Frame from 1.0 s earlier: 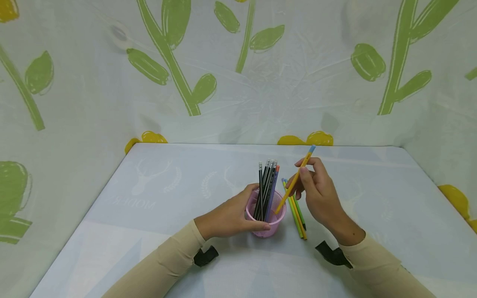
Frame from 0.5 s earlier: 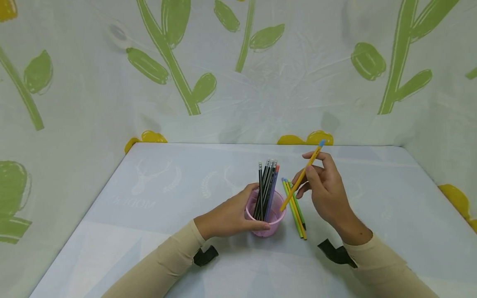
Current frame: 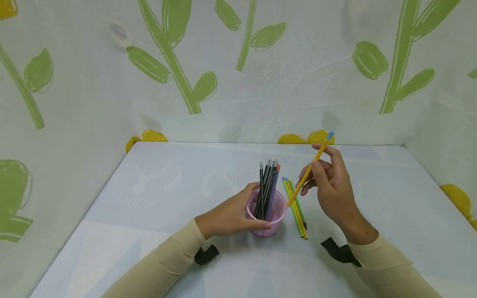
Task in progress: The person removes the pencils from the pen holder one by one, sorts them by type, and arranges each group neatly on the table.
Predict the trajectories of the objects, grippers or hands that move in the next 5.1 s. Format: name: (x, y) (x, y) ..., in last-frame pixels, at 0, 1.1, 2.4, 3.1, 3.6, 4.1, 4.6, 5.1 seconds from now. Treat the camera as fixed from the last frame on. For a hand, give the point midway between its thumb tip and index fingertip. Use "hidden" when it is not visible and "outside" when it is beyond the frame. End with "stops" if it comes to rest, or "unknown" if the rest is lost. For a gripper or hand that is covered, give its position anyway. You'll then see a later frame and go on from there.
orange pencil with blue eraser: (309, 169) (299, 179) (299, 198) (299, 203) (299, 205) (299, 206) (298, 206) (299, 211)
right hand: (310, 154) (299, 165) (294, 184) (293, 190) (293, 192) (293, 193) (292, 194) (288, 184)

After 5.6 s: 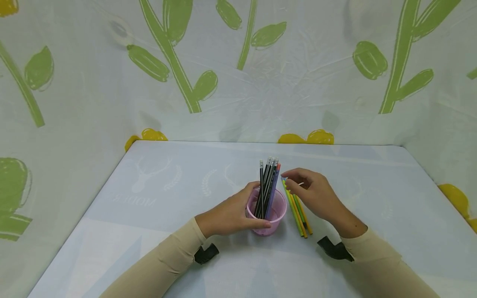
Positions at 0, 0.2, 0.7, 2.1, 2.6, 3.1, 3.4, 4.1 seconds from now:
purple pencil with red eraser: (274, 192) (274, 192) (274, 192) (278, 191) (286, 183) (302, 170) (307, 166) (308, 169)
right hand: (281, 181) (279, 182) (274, 188) (279, 186) (286, 178) (304, 161) stops

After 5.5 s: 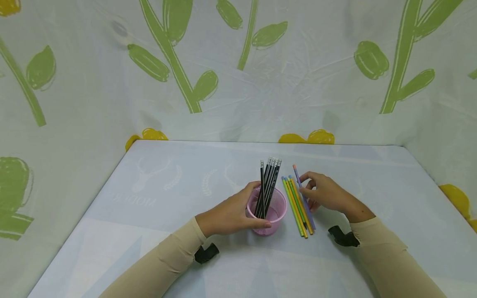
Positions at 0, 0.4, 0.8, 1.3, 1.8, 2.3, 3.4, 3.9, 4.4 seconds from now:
purple pencil with red eraser: (304, 197) (305, 201) (306, 203) (301, 195) (296, 186) stops

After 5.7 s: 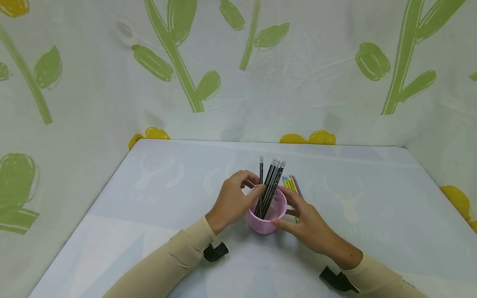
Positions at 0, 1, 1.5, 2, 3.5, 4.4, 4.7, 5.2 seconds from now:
black striped pencil: (262, 186) (238, 166) (237, 171) (239, 187) (234, 202) (232, 204) (231, 204) (230, 214)
left hand: (261, 186) (236, 155) (234, 152) (240, 169) (236, 187) (235, 187) (235, 186) (243, 180)

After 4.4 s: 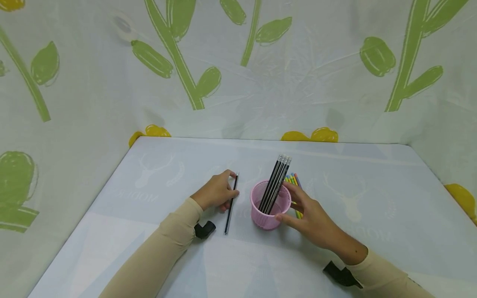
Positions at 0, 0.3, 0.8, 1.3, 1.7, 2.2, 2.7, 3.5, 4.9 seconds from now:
black striped pencil: (270, 184) (270, 184) (270, 184) (270, 184) (270, 184) (270, 184) (269, 183) (268, 181) (246, 158)
left hand: (236, 185) (236, 184) (243, 178) (256, 174) (268, 174) (272, 178) (271, 179) (270, 179) (246, 148)

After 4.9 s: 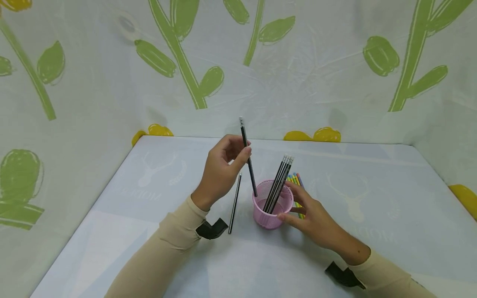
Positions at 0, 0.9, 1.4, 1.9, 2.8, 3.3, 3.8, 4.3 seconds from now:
black striped pencil: (248, 157) (239, 166) (236, 176) (233, 185) (231, 194) (231, 197) stops
left hand: (249, 148) (239, 145) (239, 156) (238, 163) (237, 174) (238, 178) stops

